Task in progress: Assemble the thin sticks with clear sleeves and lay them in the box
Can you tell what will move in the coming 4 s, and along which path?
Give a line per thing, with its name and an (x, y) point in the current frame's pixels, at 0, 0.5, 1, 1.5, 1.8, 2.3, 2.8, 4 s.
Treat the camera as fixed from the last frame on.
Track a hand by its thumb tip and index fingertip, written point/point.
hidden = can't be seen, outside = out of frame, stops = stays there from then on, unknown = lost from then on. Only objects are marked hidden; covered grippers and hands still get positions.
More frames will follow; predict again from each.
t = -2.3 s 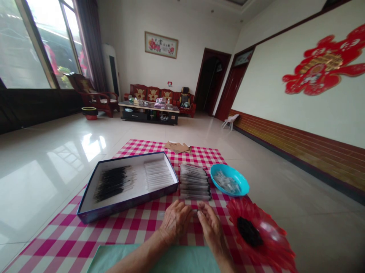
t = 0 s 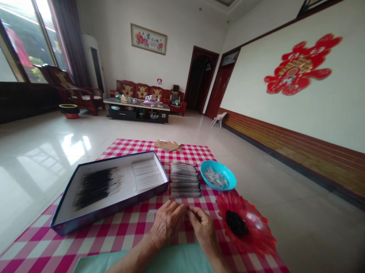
clear pen with black tip: (185, 214) (185, 214) (185, 214) (185, 214) (185, 204) stops
clear plastic sleeve: (168, 212) (158, 211) (156, 215) (157, 215) (155, 215) (152, 215) (68, 191) hidden
left hand: (183, 213)/(189, 207) (179, 208)/(182, 207) (179, 210)/(184, 207) (182, 210)/(183, 213) (178, 207)/(180, 209) (179, 209)/(178, 211) (104, 186)/(104, 190) (173, 214)/(182, 194)
right hand: (189, 211)/(186, 208) (210, 205)/(207, 204) (214, 205)/(212, 204) (203, 206)/(200, 204) (185, 216)/(181, 208) (186, 216)/(182, 211) (187, 213)/(183, 208) (188, 214)/(183, 205)

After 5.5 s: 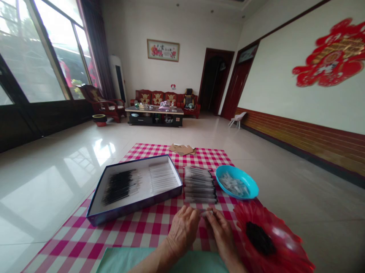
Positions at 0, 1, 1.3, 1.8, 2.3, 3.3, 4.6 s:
clear plastic sleeve: (197, 216) (198, 218) (198, 218) (208, 232) (194, 222) (199, 215) hidden
small clear cap: hidden hidden hidden (225, 208) (220, 193) hidden hidden
left hand: (196, 216)/(199, 220) (201, 219)/(202, 222) (200, 217)/(201, 223) (205, 228)/(207, 238) (198, 213)/(197, 219) (195, 211)/(199, 219) (196, 217)/(197, 216)

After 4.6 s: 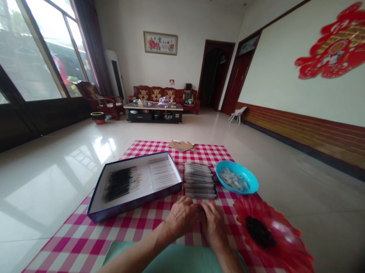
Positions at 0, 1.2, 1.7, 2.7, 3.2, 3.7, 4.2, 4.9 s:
clear plastic sleeve: hidden (187, 214) (186, 210) (179, 213) stops
right hand: (204, 210)/(199, 204) (204, 207)/(201, 211) (202, 208)/(199, 204) (201, 208)/(198, 206) (201, 208)/(197, 205) (200, 208)/(198, 205) (202, 208)/(200, 205) (249, 210)/(244, 204)

